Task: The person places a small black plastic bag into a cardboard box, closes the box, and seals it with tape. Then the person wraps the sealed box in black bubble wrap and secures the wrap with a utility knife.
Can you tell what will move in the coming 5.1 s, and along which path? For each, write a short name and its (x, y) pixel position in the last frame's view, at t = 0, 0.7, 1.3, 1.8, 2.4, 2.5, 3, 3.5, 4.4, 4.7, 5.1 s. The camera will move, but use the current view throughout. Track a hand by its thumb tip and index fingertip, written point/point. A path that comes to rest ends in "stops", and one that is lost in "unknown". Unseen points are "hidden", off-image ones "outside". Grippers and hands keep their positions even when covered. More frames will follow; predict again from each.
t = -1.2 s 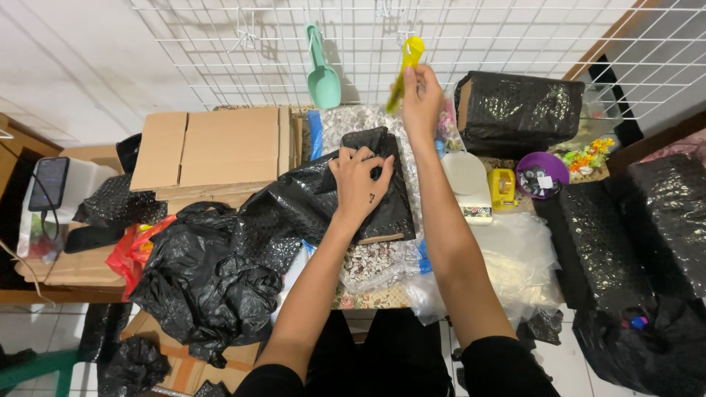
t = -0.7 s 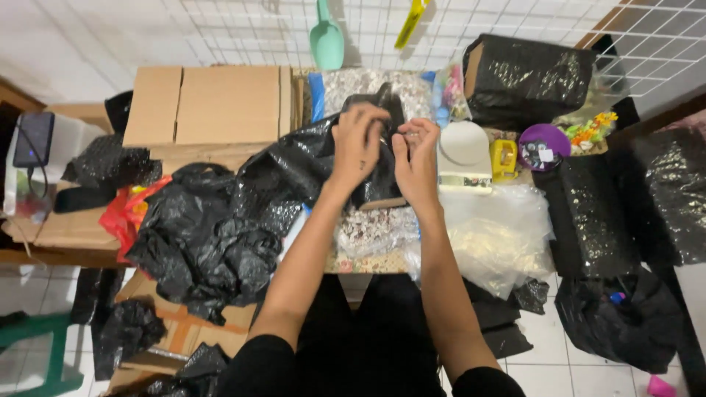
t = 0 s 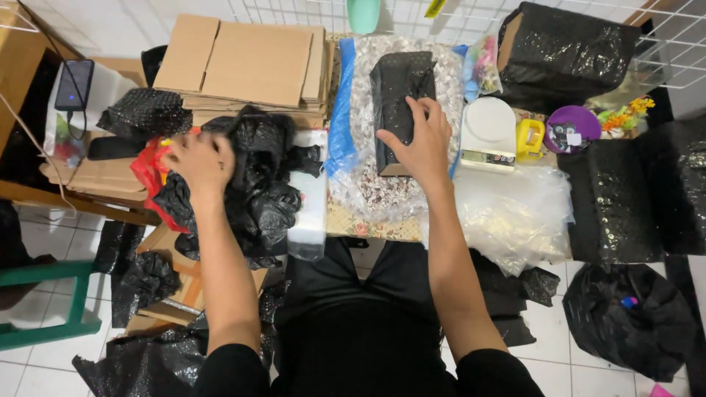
large black bubble wrap sheet: (245, 160) (230, 174) stops
small cardboard box in black bubble wrap: (404, 112) (401, 111) (403, 115) (407, 121) (413, 120) (414, 120) (415, 124) (412, 132) (407, 138) stops
left hand: (220, 141)/(218, 141) (356, 115)/(359, 104) (408, 115)/(406, 88) (410, 138)/(402, 114) (420, 107)/(422, 103) (424, 106)/(433, 93) (418, 118)/(415, 111) (415, 115)/(410, 112) (416, 105)/(410, 104) (404, 106)/(401, 105) (396, 104)/(385, 103)
right hand: (377, 129)/(407, 100) (378, 145)/(414, 105) (429, 126)/(436, 115) (432, 105)/(428, 90) (443, 94)/(442, 85) (451, 93)/(448, 82) (439, 97)/(436, 93) (426, 107)/(422, 113) (424, 111)/(424, 109) (425, 111)/(425, 110) (435, 117)/(446, 129)

